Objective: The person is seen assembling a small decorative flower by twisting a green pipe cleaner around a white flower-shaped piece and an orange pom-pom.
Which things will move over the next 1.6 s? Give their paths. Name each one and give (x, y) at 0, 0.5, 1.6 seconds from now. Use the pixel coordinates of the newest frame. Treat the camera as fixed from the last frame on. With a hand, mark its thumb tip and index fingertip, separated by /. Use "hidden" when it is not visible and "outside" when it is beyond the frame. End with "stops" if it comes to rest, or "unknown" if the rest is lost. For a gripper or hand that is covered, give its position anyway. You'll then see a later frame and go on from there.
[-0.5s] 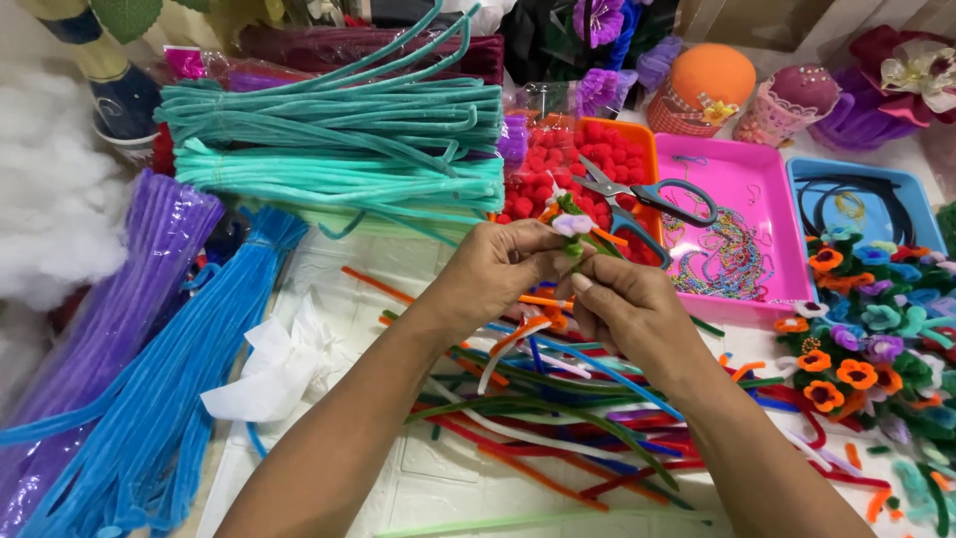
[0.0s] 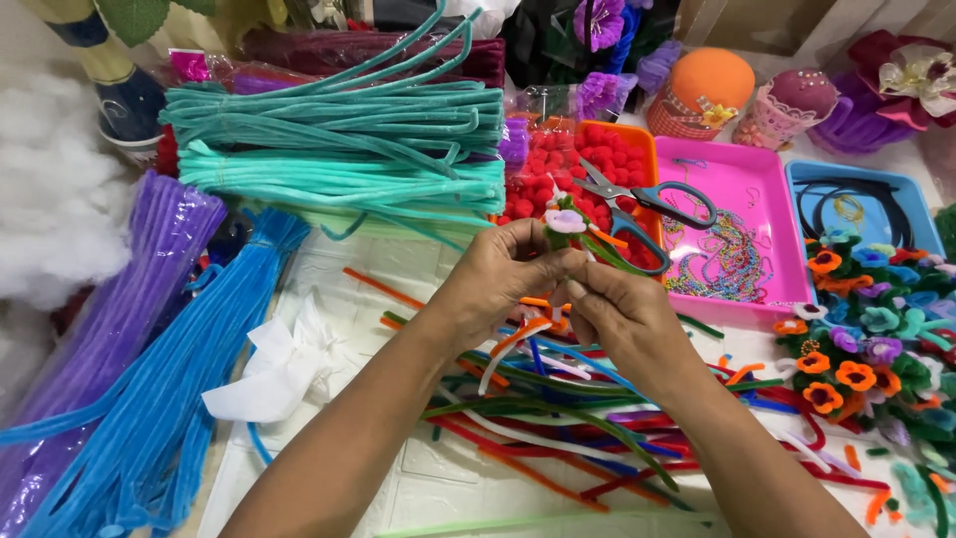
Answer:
small pipe cleaner flower with green stem: (568, 236) (568, 236) (586, 223)
right hand: (575, 286)/(555, 309) (568, 291)/(555, 321) (608, 263)/(611, 278)

